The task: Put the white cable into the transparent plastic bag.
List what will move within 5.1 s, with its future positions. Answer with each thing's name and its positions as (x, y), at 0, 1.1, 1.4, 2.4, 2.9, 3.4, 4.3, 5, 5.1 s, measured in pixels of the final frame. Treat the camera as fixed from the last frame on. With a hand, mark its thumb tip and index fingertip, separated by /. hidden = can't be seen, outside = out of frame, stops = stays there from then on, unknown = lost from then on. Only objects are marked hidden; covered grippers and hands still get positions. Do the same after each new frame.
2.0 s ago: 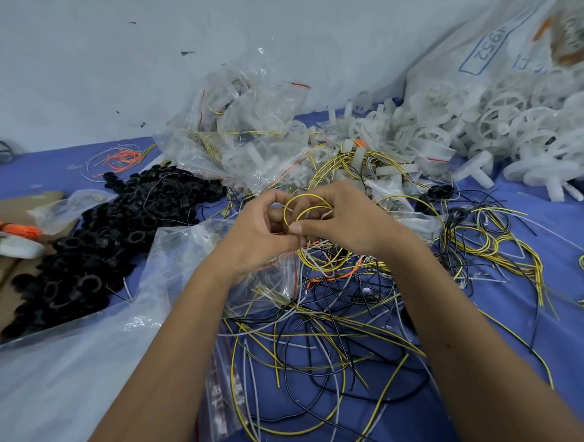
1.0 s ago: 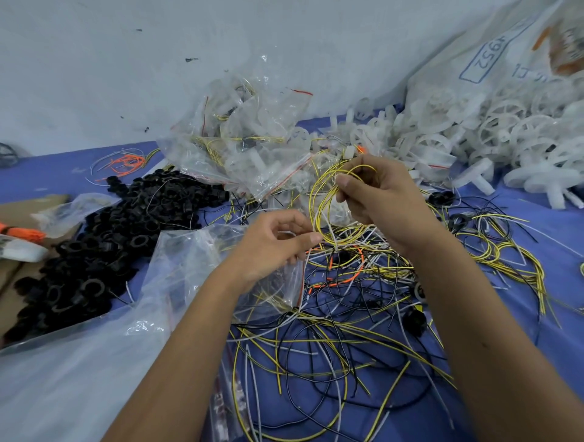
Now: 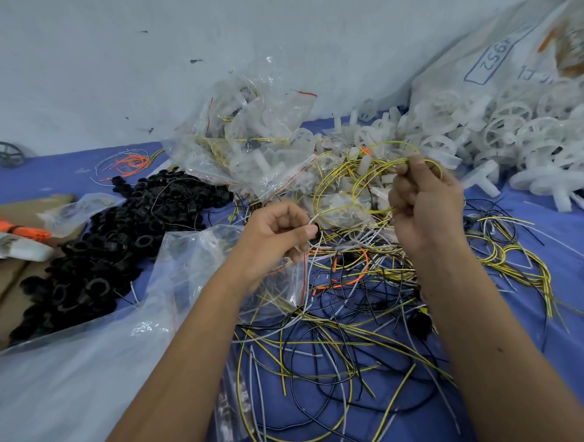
coiled yellow cable: (401, 173) (343, 222) (336, 222) (321, 203) (316, 215) (309, 186) (372, 100) (350, 155) (332, 158)
left hand: (314, 232)/(307, 231) (328, 219)/(330, 215) (325, 222)/(330, 226) (303, 210)/(313, 224) (312, 223)/(310, 229) (280, 182)/(290, 186) (305, 208)/(285, 229) (262, 217)/(260, 222) (261, 208)/(258, 216)
right hand: (408, 157)/(415, 170) (328, 202)/(331, 208) (318, 200)/(324, 210) (315, 186)/(324, 214) (306, 205)/(341, 226) (327, 164)/(318, 198) (392, 123)/(372, 126) (366, 172)/(345, 174) (351, 173)/(329, 179)

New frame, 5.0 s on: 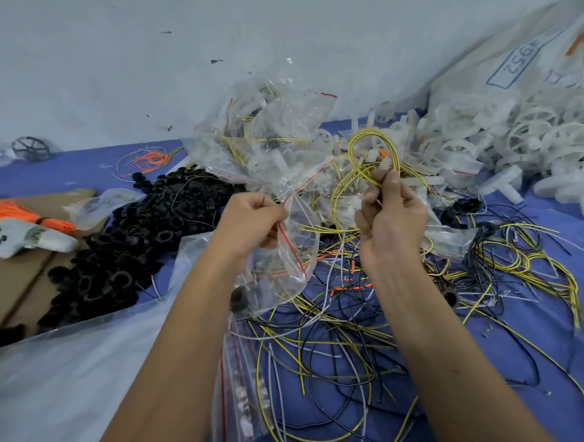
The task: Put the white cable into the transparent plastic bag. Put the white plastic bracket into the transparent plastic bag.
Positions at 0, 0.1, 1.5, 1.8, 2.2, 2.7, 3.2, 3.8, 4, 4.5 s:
coiled yellow cable: (374, 157) (356, 159) hidden (245, 268) (249, 268) (253, 257) (254, 274) (225, 238) (226, 250) (233, 274)
transparent zip bag with red seal: (260, 264) (260, 260) (268, 255) (280, 253) (278, 257) (266, 246) (275, 259) (280, 251) (282, 257) (271, 263)
left hand: (282, 216)/(281, 221) (282, 207)/(279, 215) (360, 216)/(349, 223) (263, 179)/(267, 195) (260, 199)/(260, 222) (251, 201)/(246, 228) (333, 188)/(297, 214) (337, 213)/(328, 227) (335, 214)/(324, 228) (304, 233)/(301, 248)
right hand: (389, 174)/(369, 175) (374, 175)/(353, 180) unknown

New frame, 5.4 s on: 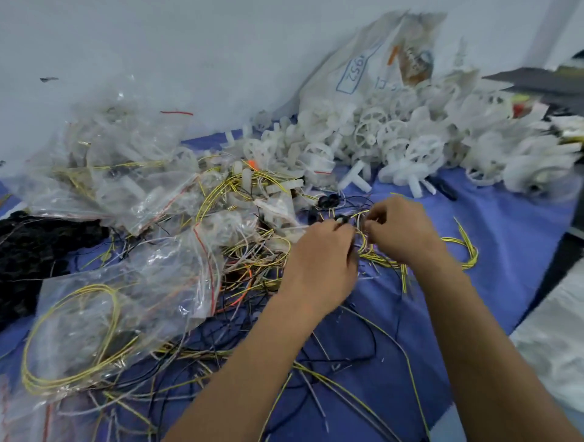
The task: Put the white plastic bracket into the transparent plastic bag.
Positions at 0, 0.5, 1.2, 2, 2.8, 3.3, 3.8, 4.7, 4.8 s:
coiled black cable: (358, 221) (348, 220) (346, 222) (349, 223) (351, 210) (339, 220) (329, 210) (319, 41) (246, 47)
left hand: (351, 250)/(345, 246) (357, 261)/(335, 235) (341, 227)/(315, 245) (322, 225)/(331, 218) (305, 259)/(328, 251) (321, 235)/(320, 227) (307, 229)/(318, 233) (178, 251)/(176, 248) (173, 252)/(174, 253)
right hand: (369, 225)/(365, 230) (364, 215)/(342, 204) (361, 209)/(355, 215) (352, 207)/(348, 215) (369, 197)/(360, 191) (358, 208)/(351, 208) (341, 200)/(336, 201) (292, 80)/(287, 71) (248, 69)/(245, 65)

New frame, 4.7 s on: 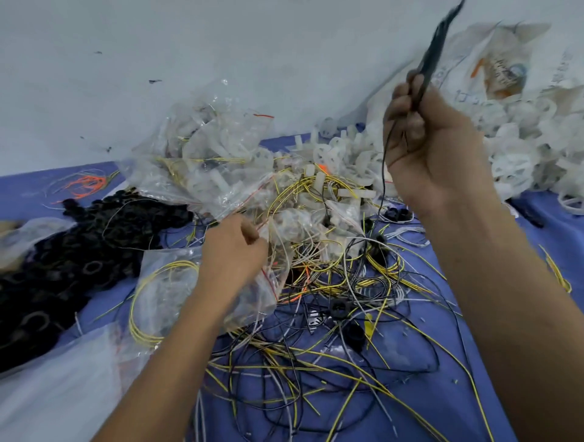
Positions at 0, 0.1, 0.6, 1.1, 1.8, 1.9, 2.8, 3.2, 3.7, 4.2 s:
coiled yellow cable: (164, 303) (164, 303) (162, 308) (157, 305) (171, 309) (172, 309) (167, 304) (167, 304) (167, 304) (176, 315)
transparent zip bag with red seal: (210, 287) (210, 285) (208, 285) (198, 286) (218, 286) (218, 286) (209, 289) (209, 289) (209, 289) (201, 281)
coiled black cable: (433, 55) (358, 59) (282, 248) (249, 262) (236, 279) (235, 281) (200, 273) (200, 273) (200, 273) hidden
coiled white cable: (411, 237) (411, 237) (411, 237) (411, 237) (411, 237) (411, 237) hidden hidden (421, 156) (245, 216)
left hand: (259, 241)/(258, 238) (254, 241)/(257, 243) (237, 229)/(239, 226) (259, 212)/(256, 210) (231, 272)/(242, 260) (226, 272)/(237, 261) (374, 247)/(369, 245) (387, 255)/(379, 259) (273, 244)/(272, 232) (213, 227)/(208, 226)
right hand: (406, 92)/(405, 84) (368, 80)/(367, 76) (291, 230)/(288, 233) (259, 241)/(255, 251) (289, 269)/(292, 270) (314, 259)/(320, 261) (414, 228)/(403, 221) (412, 230)/(405, 222) (430, 152)/(431, 146) (258, 213)/(268, 223)

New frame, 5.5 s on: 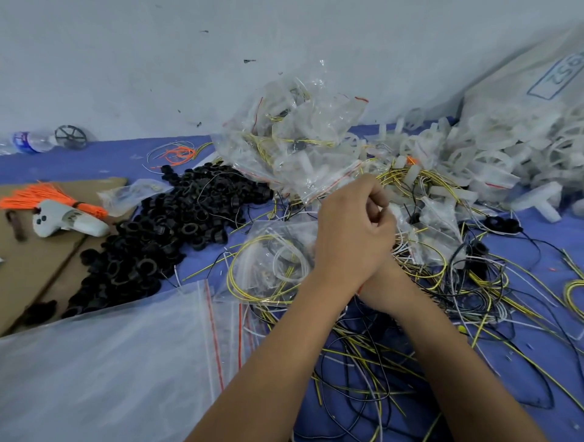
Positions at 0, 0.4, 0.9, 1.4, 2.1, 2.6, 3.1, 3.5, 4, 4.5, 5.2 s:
transparent zip bag with red seal: (297, 260) (303, 261) (300, 264) (298, 266) (304, 260) (293, 257) (293, 257) (289, 250) (310, 252) (297, 259) (302, 261)
white plastic wheel bracket: hidden (496, 165) (496, 165) (506, 161) (363, 224) (363, 219) (362, 212) (334, 226) (315, 232) (280, 254) (300, 255)
left hand: (382, 211)/(386, 208) (375, 220)/(373, 219) (375, 237)/(377, 235) (366, 237)/(362, 231) (330, 195)/(325, 194) (360, 195)/(358, 194) (339, 177)/(334, 177) (322, 184)/(323, 185) (402, 215)/(407, 211) (372, 198)/(370, 199) (372, 229)/(368, 229)
right hand: (349, 256)/(334, 275) (395, 208)/(386, 204) (466, 214)/(474, 170) (489, 166)/(501, 176) (377, 215)/(383, 218) (348, 259)/(342, 260) (372, 211)/(363, 214) (334, 236)/(334, 236) (361, 228)/(357, 224) (351, 277)/(332, 285) (415, 189)/(410, 171)

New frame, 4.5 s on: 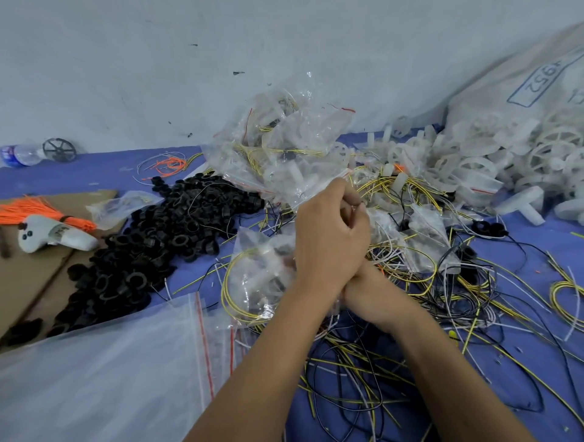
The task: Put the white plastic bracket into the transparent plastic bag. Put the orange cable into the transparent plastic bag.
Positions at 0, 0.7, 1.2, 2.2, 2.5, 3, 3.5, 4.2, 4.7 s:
coiled yellow cable: (255, 287) (265, 278) (265, 278) (265, 278) (265, 278) (265, 278) (260, 276) (252, 281) (253, 282)
white plastic wheel bracket: (267, 266) (287, 267) (287, 267) (287, 267) (287, 267) (287, 267) (272, 255) (264, 260) (266, 263)
white plastic wheel bracket: (400, 180) (400, 180) (421, 188) (367, 226) (365, 225) (320, 196) (347, 196) (377, 206) (350, 211)
left hand: (360, 207)/(358, 208) (362, 236)/(358, 237) (352, 242)/(352, 243) (368, 216)/(360, 231) (375, 226)/(358, 232) (304, 196)/(305, 210) (334, 185)/(336, 193) (345, 203)/(324, 213) (319, 210)/(317, 217)
right hand: (343, 286)/(322, 294) (403, 196)/(397, 179) (425, 205)/(421, 199) (374, 210)/(385, 227) (368, 230)/(388, 244) (377, 239)/(389, 245) (363, 189)/(357, 190) (391, 215)/(389, 211) (372, 221)/(361, 220)

